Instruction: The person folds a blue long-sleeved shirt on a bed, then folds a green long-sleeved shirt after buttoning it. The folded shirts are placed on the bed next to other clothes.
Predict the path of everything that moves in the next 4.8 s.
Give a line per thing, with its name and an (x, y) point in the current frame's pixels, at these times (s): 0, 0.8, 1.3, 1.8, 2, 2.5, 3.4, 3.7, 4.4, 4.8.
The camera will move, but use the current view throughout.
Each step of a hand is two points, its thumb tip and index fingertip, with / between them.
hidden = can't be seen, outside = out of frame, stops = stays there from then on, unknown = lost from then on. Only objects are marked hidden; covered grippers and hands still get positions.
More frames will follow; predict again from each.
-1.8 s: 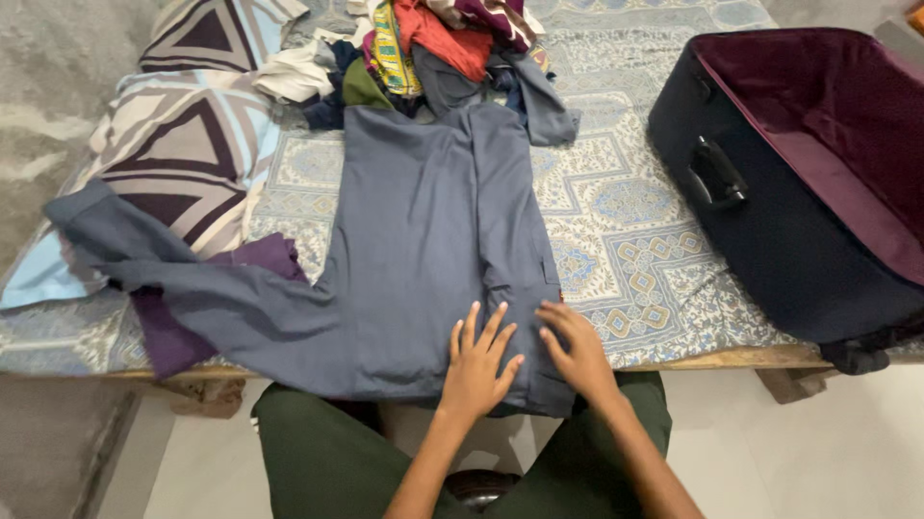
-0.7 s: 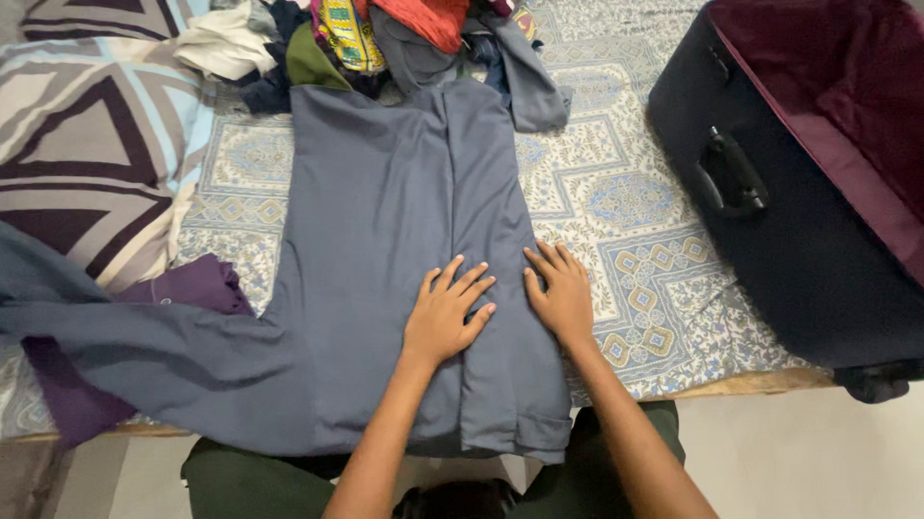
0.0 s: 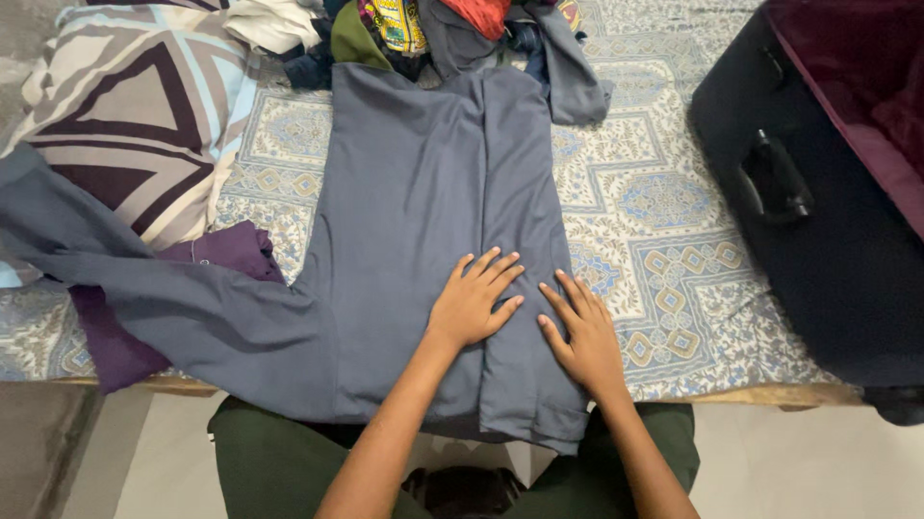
blue long-sleeved shirt: (433, 259) (447, 265) (431, 269) (412, 236) (372, 231) (429, 251) (431, 246) (426, 250) (432, 258) (444, 245)
left hand: (519, 301)/(519, 267) (207, 345)/(149, 354) (207, 342)/(177, 340) (165, 341)/(173, 323) (118, 348)/(126, 313) outside outside (86, 367)/(81, 305) (121, 376)/(83, 321) (84, 334)/(45, 328)
right hand: (542, 321)/(543, 286) (550, 320)/(551, 288) (193, 304)/(193, 260) (49, 238)/(67, 230) outside outside (226, 405)/(192, 375) (221, 406)/(192, 380) (150, 303)/(142, 318) (224, 333)/(231, 297)

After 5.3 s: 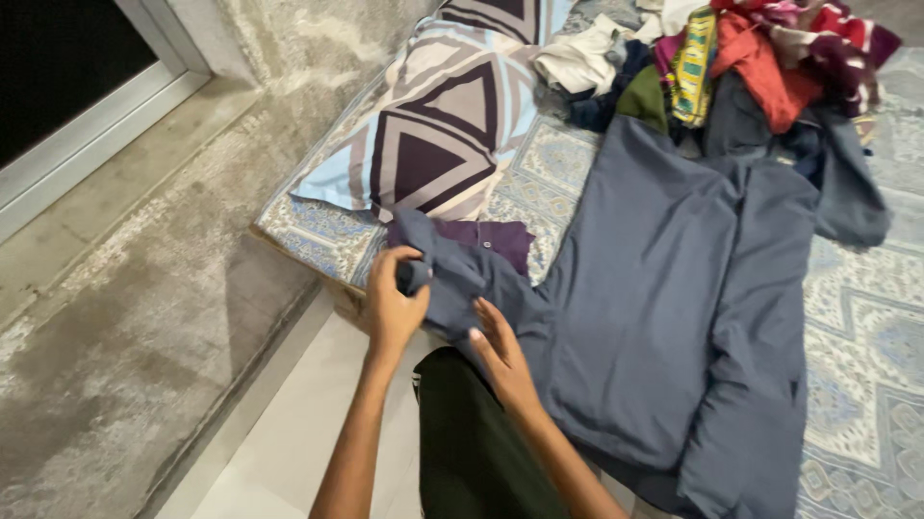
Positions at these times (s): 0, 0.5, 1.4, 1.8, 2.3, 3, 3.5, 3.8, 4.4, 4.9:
blue long-sleeved shirt: (657, 310) (674, 322) (664, 302) (649, 263) (624, 247) (637, 266) (641, 258) (657, 287) (693, 323) (699, 329)
left hand: (423, 280)/(413, 255) (504, 367)/(507, 344) (405, 277)/(399, 266) (386, 268)/(366, 265) (363, 269)/(340, 255) (336, 281)/(331, 270) (371, 272)/(351, 261) (373, 279)/(363, 265) (491, 367)/(510, 328) (472, 318)/(458, 298)
right hand: (476, 332)/(480, 303) (526, 314)/(518, 311) (431, 222)/(434, 205) (406, 240)/(398, 204) (387, 222)/(370, 201) (395, 206)/(388, 191) (404, 190)/(399, 172) (415, 305)/(406, 269) (509, 320)/(496, 308) (504, 326)/(507, 307)

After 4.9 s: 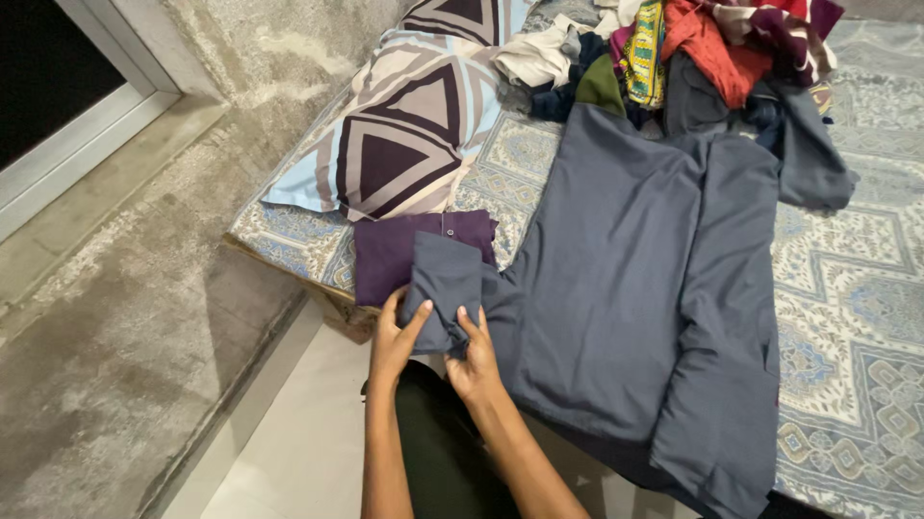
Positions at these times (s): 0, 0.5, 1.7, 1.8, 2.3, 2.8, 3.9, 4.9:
blue long-sleeved shirt: (642, 296) (660, 296) (654, 299) (652, 299) (646, 294) (643, 298) (666, 308) (675, 305)
left hand: (426, 303)/(415, 288) (445, 301)/(428, 281) (446, 370)/(440, 367) (451, 374)/(445, 373) (489, 329)/(467, 316) (514, 338)/(489, 318) (572, 429)/(578, 415) (623, 476)/(633, 470)
right hand: (461, 311)/(466, 294) (484, 347)/(486, 320) (525, 341)/(528, 315) (528, 338)/(524, 314) (521, 342)/(517, 330) (573, 372)/(571, 345) (611, 377)/(637, 343) (613, 368)/(631, 329)

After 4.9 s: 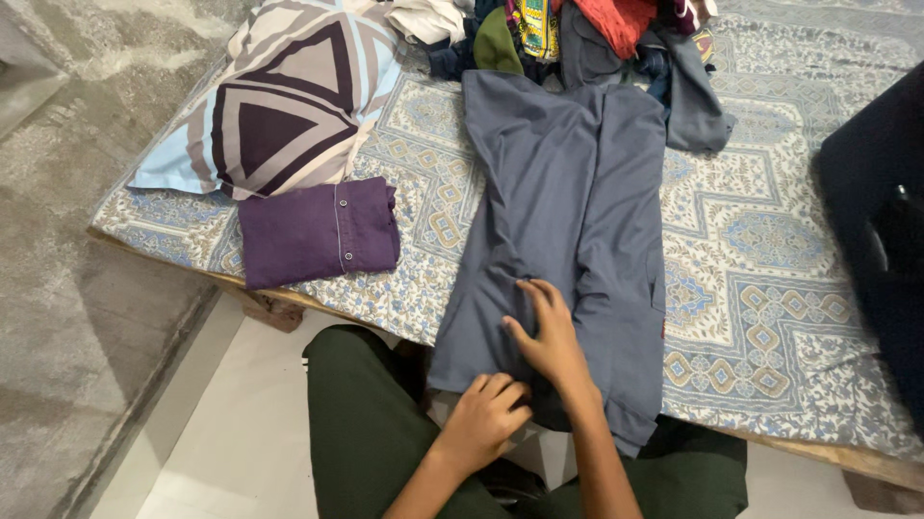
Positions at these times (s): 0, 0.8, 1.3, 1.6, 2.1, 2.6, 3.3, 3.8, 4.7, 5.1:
blue long-sleeved shirt: (556, 252) (555, 236) (566, 222) (565, 220) (556, 225) (561, 254) (567, 270) (559, 279) (554, 251) (558, 232)
left hand: (519, 420)/(527, 413) (483, 126)/(461, 127) (558, 85)/(546, 71) (562, 112)/(551, 93) (473, 319)/(462, 274) (461, 355)/(431, 331) (476, 366)/(447, 347) (451, 400)/(430, 386) (553, 205)/(544, 171) (514, 170)/(513, 134)
right hand: (507, 321)/(521, 281) (509, 300)/(517, 275) (524, 315)/(516, 293) (512, 305)/(517, 283) (503, 292)/(509, 270) (616, 395)/(659, 376) (614, 404)/(627, 390) (644, 444)/(647, 430) (568, 193)/(570, 174) (583, 179)/(584, 161)

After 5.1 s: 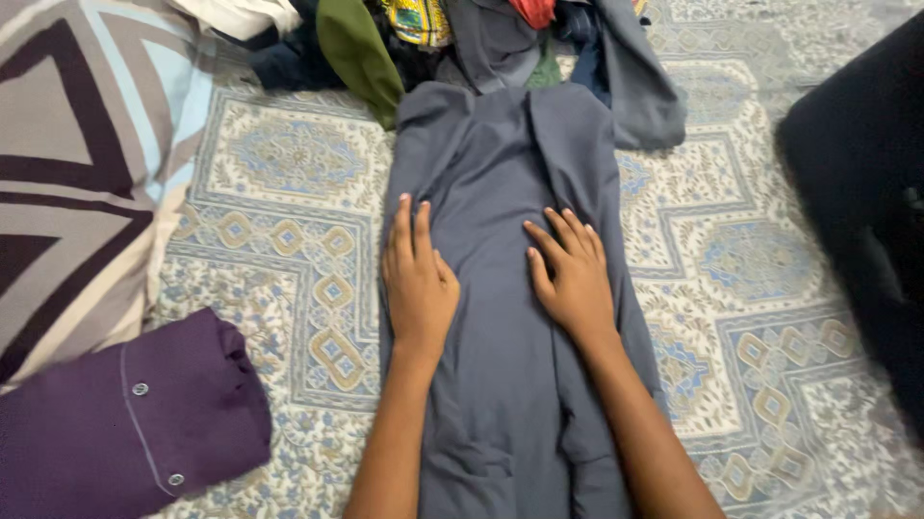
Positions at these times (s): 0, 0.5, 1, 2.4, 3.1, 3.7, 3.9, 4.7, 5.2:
blue long-sleeved shirt: (513, 339) (501, 316) (509, 322) (505, 314) (504, 310) (505, 305) (510, 304) (505, 369) (557, 416)
left hand: (435, 255)/(424, 206) (376, 250)/(352, 220) (447, 258)/(434, 211) (457, 259)/(426, 220) (457, 260)/(433, 226) (458, 255)/(432, 222) (465, 257)/(438, 225) (455, 284)/(433, 247) outside
right hand: (531, 250)/(528, 222) (450, 160)/(443, 125) (427, 138)/(433, 110) (402, 79)/(417, 70) (402, 96)/(404, 95) (404, 52)/(403, 47) (422, 61)/(425, 46) (460, 516)/(472, 474) outside

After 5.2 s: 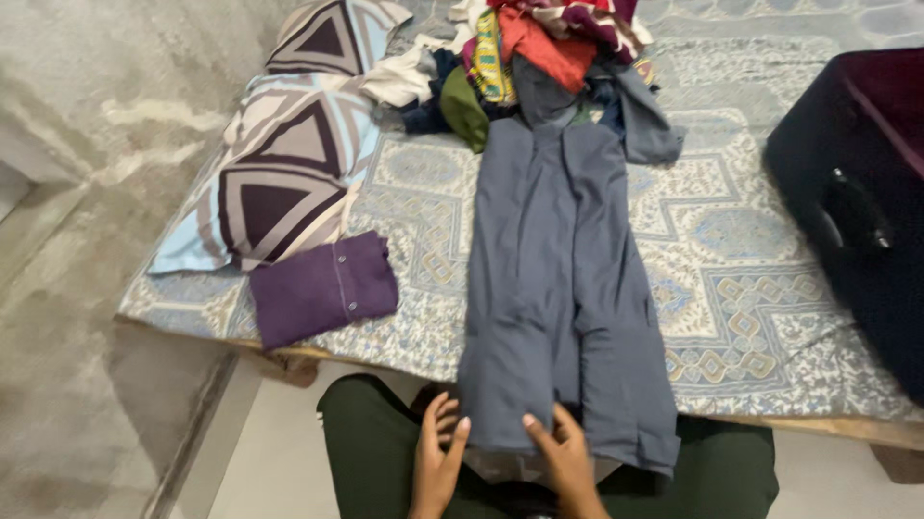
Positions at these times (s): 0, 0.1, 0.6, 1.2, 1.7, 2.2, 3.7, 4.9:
blue long-sleeved shirt: (563, 296) (566, 295) (540, 281) (534, 284) (535, 290) (538, 311) (556, 290) (540, 309)
left hand: (464, 425)/(446, 397) (471, 422)/(449, 393) (456, 405)/(455, 399) (455, 408)/(459, 402) (450, 411)/(447, 394) (453, 426)/(449, 410) (448, 338)/(461, 322) (447, 253)/(439, 253)
right hand: (528, 418)/(529, 401) (544, 415)/(538, 405) (621, 442)/(631, 423) (644, 428)/(633, 400) (634, 429)/(624, 409) (662, 447)/(651, 429) (672, 390)/(679, 363) (615, 275)/(636, 250)

